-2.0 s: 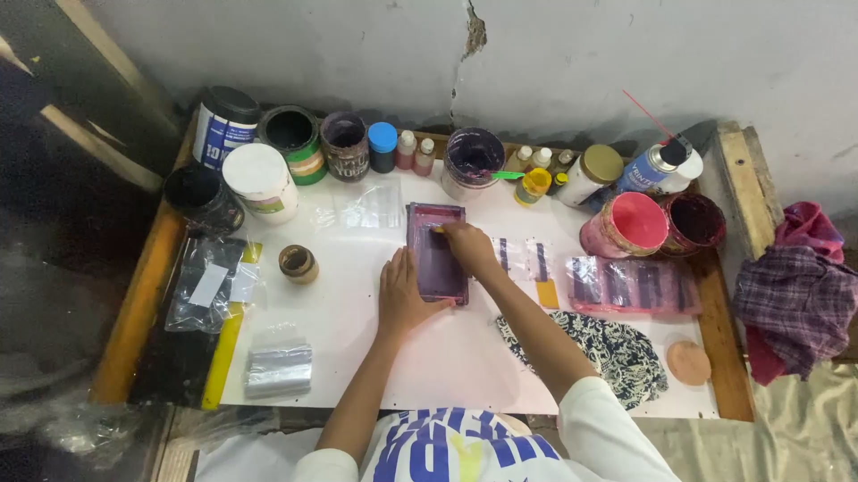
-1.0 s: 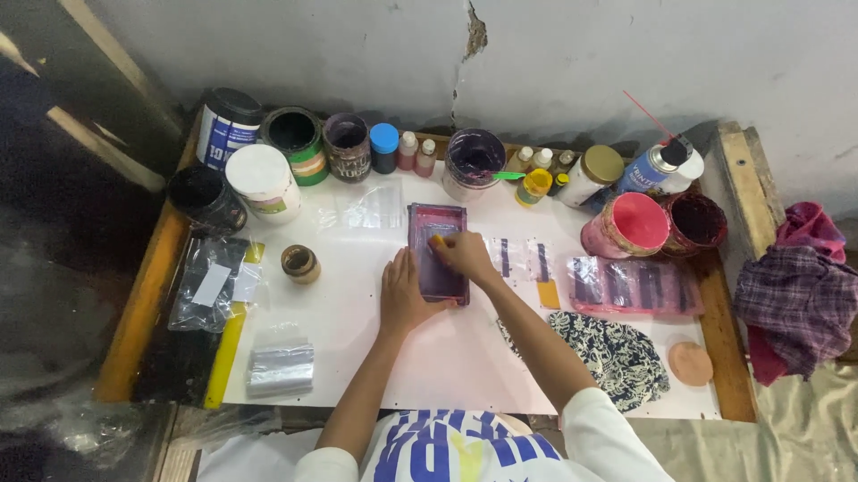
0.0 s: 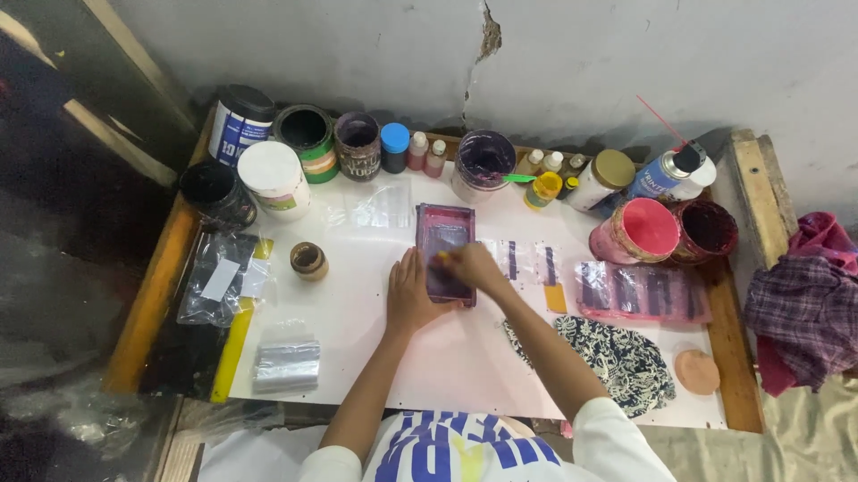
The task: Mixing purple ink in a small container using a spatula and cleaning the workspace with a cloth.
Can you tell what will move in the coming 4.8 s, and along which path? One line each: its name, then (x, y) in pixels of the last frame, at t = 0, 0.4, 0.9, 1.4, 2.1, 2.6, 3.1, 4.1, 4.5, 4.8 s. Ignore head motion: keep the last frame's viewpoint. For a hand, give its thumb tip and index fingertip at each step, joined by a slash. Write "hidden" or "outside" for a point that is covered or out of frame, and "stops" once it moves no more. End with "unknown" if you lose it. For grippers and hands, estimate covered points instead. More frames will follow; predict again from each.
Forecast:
small yellow squeegee: (444, 257) (441, 239) (440, 266) (441, 266) (444, 237) (437, 235) (440, 271) (440, 266) (442, 259) (444, 240)
left hand: (457, 307)/(421, 251) (462, 308)/(420, 251) (453, 306)/(421, 253) (437, 302)/(425, 228) (425, 291)/(424, 227) (440, 302)/(422, 228) (441, 301)/(422, 228) (430, 293)/(422, 227) (427, 295)/(421, 227) (437, 299)/(421, 228)
right hand: (448, 263)/(449, 264) (447, 245)/(444, 244) (448, 275)/(440, 271) (447, 276)/(441, 271) (451, 239)/(447, 238) (447, 240)/(436, 236) (453, 271)/(440, 268) (449, 273)/(445, 269) (440, 264)/(443, 273) (443, 241)/(450, 247)

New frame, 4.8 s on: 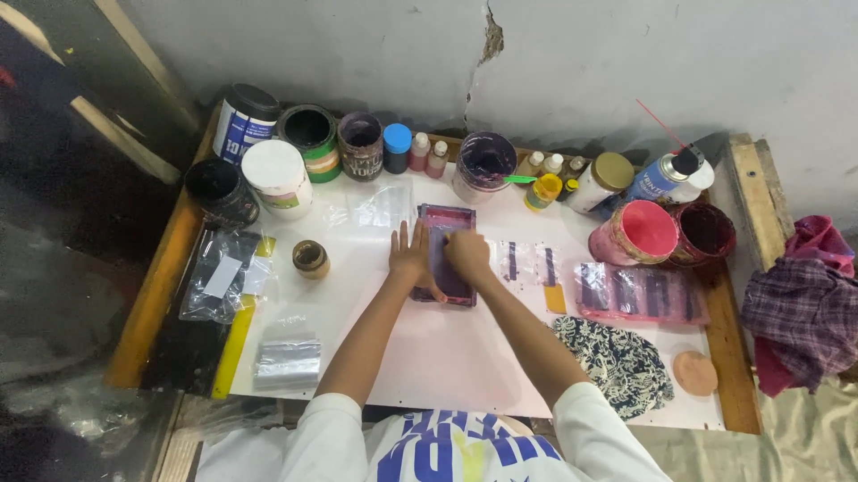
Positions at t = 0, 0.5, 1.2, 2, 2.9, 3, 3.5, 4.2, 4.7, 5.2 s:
small yellow squeegee: (448, 241) (449, 239) (440, 235) (443, 234) (441, 278) (445, 247) (436, 231) (442, 281) (446, 229) (445, 271)
right hand: (447, 241)/(454, 247) (454, 247)/(456, 247) (448, 241)/(444, 240) (447, 239)/(443, 240) (442, 281)/(441, 279) (451, 251)/(445, 254) (444, 236)/(433, 231) (448, 285)/(442, 279) (455, 232)/(445, 230) (453, 280)/(448, 275)

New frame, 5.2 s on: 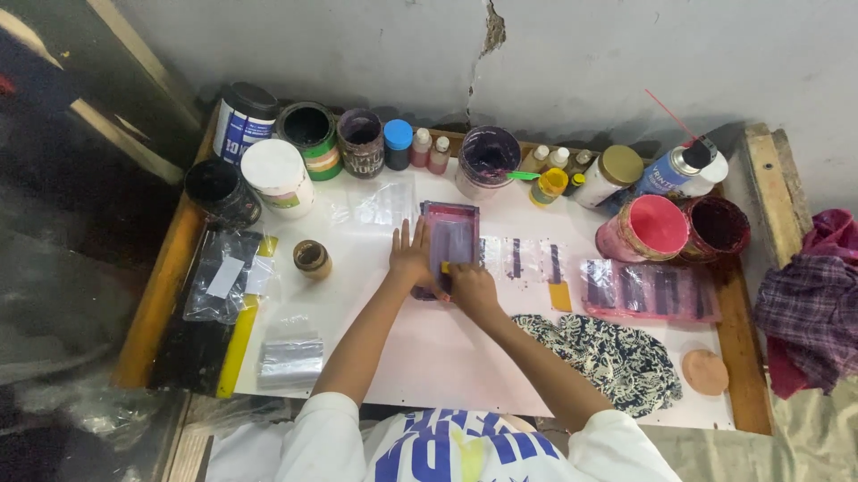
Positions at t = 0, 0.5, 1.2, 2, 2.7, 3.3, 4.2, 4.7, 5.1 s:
small yellow squeegee: (448, 268) (449, 249) (449, 234) (442, 229) (443, 242) (446, 271) (438, 279) (449, 229) (451, 269)
left hand: (441, 297)/(428, 226) (443, 297)/(428, 225) (443, 298)/(426, 226) (451, 304)/(427, 233) (465, 306)/(425, 249) stops
right hand: (456, 278)/(451, 272) (441, 256)/(446, 257) (452, 237)/(455, 242) (448, 233)/(442, 233) (451, 246)/(442, 242) (454, 274)/(447, 274) (445, 282)/(439, 280) (458, 232)/(450, 227) (459, 277)/(453, 273)

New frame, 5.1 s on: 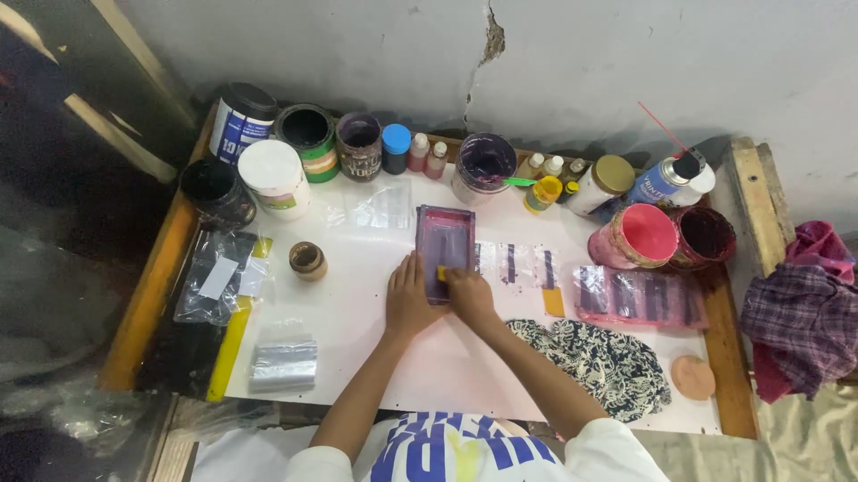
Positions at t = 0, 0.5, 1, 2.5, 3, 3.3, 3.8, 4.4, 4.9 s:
small yellow squeegee: (444, 273) (449, 240) (445, 248) (437, 283) (448, 236) (445, 269) (443, 243) (435, 256) (435, 288)
right hand: (452, 281)/(446, 277) (446, 242)/(448, 250) (449, 256)/(450, 256) (443, 289)/(434, 288) (457, 237)/(449, 234) (458, 274)/(447, 269) (444, 248)/(441, 246) (443, 259)/(433, 255) (445, 291)/(436, 290)

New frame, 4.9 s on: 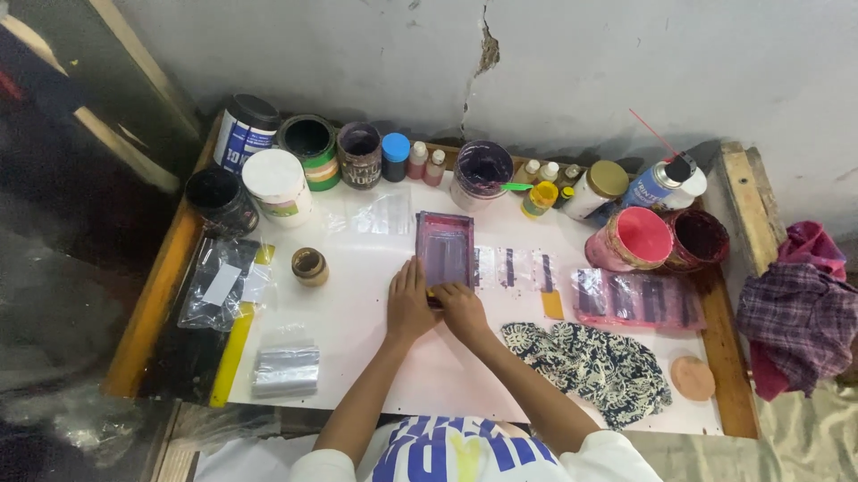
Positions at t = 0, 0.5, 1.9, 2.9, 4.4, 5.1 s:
pink and purple screen printing frame: (444, 260) (445, 257) (444, 256) (427, 293) (330, 287) (326, 289)
small yellow squeegee: (433, 293) (441, 298) (358, 338) stops
left hand: (446, 312)/(421, 261) (448, 315)/(419, 257) (423, 274)/(419, 265) (402, 305)/(402, 292) (368, 307)/(360, 295) (429, 244)/(429, 234)
right hand: (443, 296)/(434, 295) (439, 305)/(443, 287) (533, 302)/(559, 289) (537, 307)/(545, 290) (414, 303)/(415, 280) (557, 256)/(553, 254)

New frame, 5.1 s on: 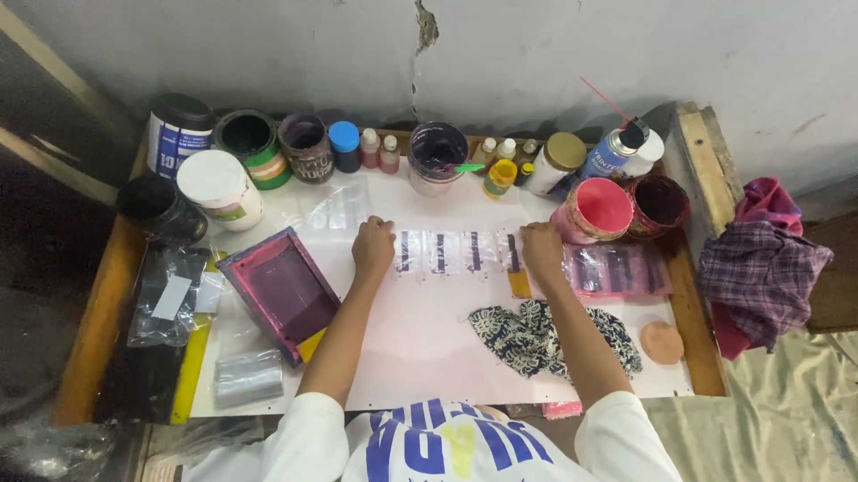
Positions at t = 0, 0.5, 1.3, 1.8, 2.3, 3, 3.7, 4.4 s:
clear plastic strip with purple prints: (457, 252) (457, 251) (496, 246) (590, 270) (594, 271) (602, 266) stops
black and white patterned cloth: (548, 339) (548, 339) (548, 339) (548, 339) (548, 339) (547, 344) (458, 343) (475, 315)
left hand: (392, 236)/(391, 226) (394, 236)/(395, 238) (427, 233)/(424, 223) (525, 254)/(521, 240) (541, 257)/(536, 246) (494, 328)/(486, 325) (407, 308)/(399, 304) (397, 310)/(394, 304)
right hand: (525, 236)/(521, 234) (523, 240)/(521, 240) (577, 247)/(587, 227) (664, 264)/(676, 247) (681, 250)/(677, 247) (562, 342)/(571, 323) (453, 330)/(450, 311) (449, 274)/(452, 275)

